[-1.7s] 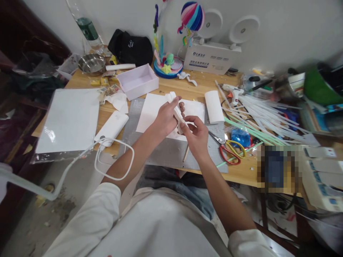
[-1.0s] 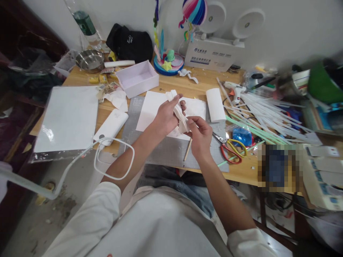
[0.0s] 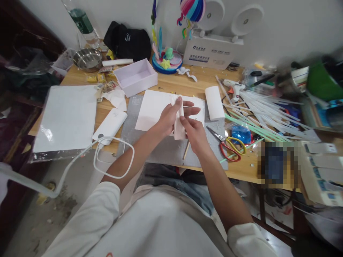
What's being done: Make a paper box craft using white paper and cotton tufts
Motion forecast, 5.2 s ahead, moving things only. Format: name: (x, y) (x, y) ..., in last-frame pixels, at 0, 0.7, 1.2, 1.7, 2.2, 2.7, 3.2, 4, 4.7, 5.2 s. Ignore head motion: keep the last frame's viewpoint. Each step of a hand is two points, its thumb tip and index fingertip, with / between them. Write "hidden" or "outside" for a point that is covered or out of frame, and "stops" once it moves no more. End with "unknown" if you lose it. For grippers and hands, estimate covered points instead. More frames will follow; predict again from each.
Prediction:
white tissue paper: (179, 121) (178, 112) (177, 124) (173, 116) (181, 118) (176, 109) (182, 103) (179, 88) (187, 79) (187, 83)
scissors with red and yellow handles: (225, 143) (225, 143) (225, 143) (225, 143) (225, 143) (223, 141) (240, 145) (199, 142) (196, 132) (195, 131)
left hand: (183, 95)/(191, 104) (189, 105)/(191, 111) (178, 96)/(181, 98) (169, 81)/(174, 93) (185, 114)/(184, 112) (177, 107)/(181, 102) (181, 102)/(183, 99) (180, 89)/(179, 83) (187, 79)/(185, 76) (187, 81)/(184, 76)
right hand: (180, 116)/(178, 126) (178, 118)/(179, 129) (178, 126)/(178, 137) (180, 129)/(182, 121) (182, 127)/(183, 120) (225, 147)/(223, 138) (227, 149)/(231, 139) (188, 146)/(187, 138) (182, 134)/(185, 126) (183, 129)/(184, 126)

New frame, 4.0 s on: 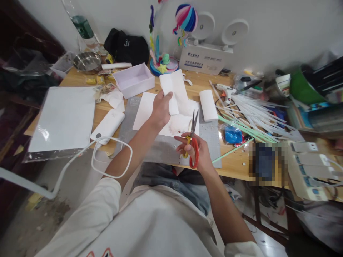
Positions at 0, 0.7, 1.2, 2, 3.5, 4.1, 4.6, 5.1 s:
white tissue paper: (175, 91) (181, 82) (182, 86) (183, 89) (183, 89) (189, 92) stops
scissors with red and yellow handles: (192, 139) (190, 130) (189, 129) (190, 129) (188, 131) (192, 129) (194, 127) (193, 126)
left hand: (175, 91)/(175, 86) (181, 82)/(179, 80) (181, 84)/(179, 80) (183, 87)/(183, 85) (183, 86)/(183, 87) (188, 89)/(187, 86) (189, 91)/(188, 92) (190, 92)/(190, 92)
right hand: (182, 143)/(182, 137) (177, 132)/(180, 126) (178, 128)/(179, 126) (178, 128)/(180, 126) (177, 128)/(182, 136) (180, 128)/(182, 130) (181, 123)/(185, 131) (182, 121)/(189, 135)

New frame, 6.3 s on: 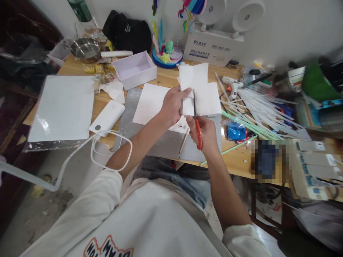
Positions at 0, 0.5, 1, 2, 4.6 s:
white tissue paper: (193, 86) (193, 88) (196, 90) (197, 91) (206, 99)
scissors with red and yellow handles: (196, 121) (199, 118) (199, 118) (199, 119) (204, 118)
left hand: (194, 86)/(193, 88) (196, 88)/(195, 85) (198, 92)/(199, 90) (201, 91)/(200, 89) (203, 94)/(197, 108)
right hand: (185, 117)/(193, 130) (186, 112)/(194, 128) (188, 112)/(188, 122) (188, 112)/(191, 125) (192, 115)/(198, 123)

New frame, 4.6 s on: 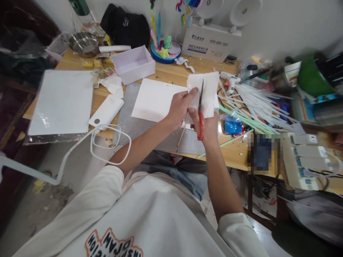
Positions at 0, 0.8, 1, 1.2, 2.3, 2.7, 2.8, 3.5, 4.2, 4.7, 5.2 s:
white tissue paper: (203, 91) (202, 93) (202, 93) (202, 93) (201, 97) (200, 98) (200, 98) (191, 107) (181, 92) (165, 103) (174, 131)
scissors with red and yellow handles: (200, 111) (201, 113) (201, 114) (201, 114) (203, 112) (202, 114) (202, 114) (198, 115) (206, 136) (217, 137) (219, 140)

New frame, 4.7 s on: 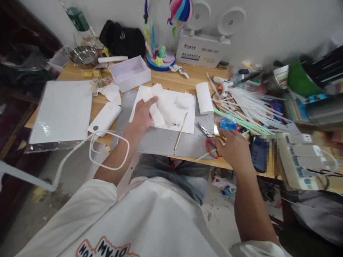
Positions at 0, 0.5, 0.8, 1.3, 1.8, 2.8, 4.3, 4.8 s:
white tissue paper: (161, 108) (170, 134) (179, 135) (178, 139) (176, 134) (175, 117) (168, 100) (161, 96)
scissors with red and yellow handles: (212, 139) (210, 143) (210, 143) (210, 143) (210, 143) (210, 143) (220, 130) (176, 131)
left hand: (160, 97)/(159, 95) (175, 119)/(177, 121) (175, 121)/(178, 124) (180, 118)/(182, 125) (189, 127)/(187, 133) (155, 123)/(171, 123) (174, 96)/(168, 101) (170, 95)/(166, 98)
right hand: (212, 137)/(214, 130) (187, 120)/(187, 123) (178, 123)/(178, 124) (179, 123)/(179, 124) (182, 118)/(183, 111) (184, 114)/(188, 115) (208, 136)/(213, 129) (168, 138)/(174, 125)

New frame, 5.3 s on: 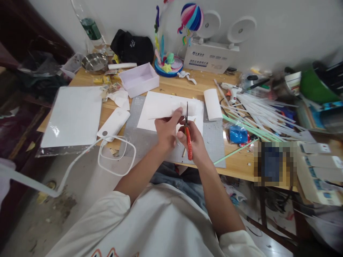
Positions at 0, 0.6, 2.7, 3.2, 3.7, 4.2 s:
scissors with red and yellow handles: (188, 131) (187, 124) (185, 130) (186, 132) (187, 129) (185, 129)
left hand: (183, 107)/(180, 113) (186, 105)/(181, 114) (179, 112)/(177, 116) (183, 113)/(181, 120) (185, 111)/(180, 122) (183, 112)/(179, 122)
right hand: (175, 132)/(179, 124) (177, 120)/(178, 124) (177, 124)/(179, 133) (174, 128)/(182, 138) (178, 121)/(179, 131) (178, 120)/(180, 133)

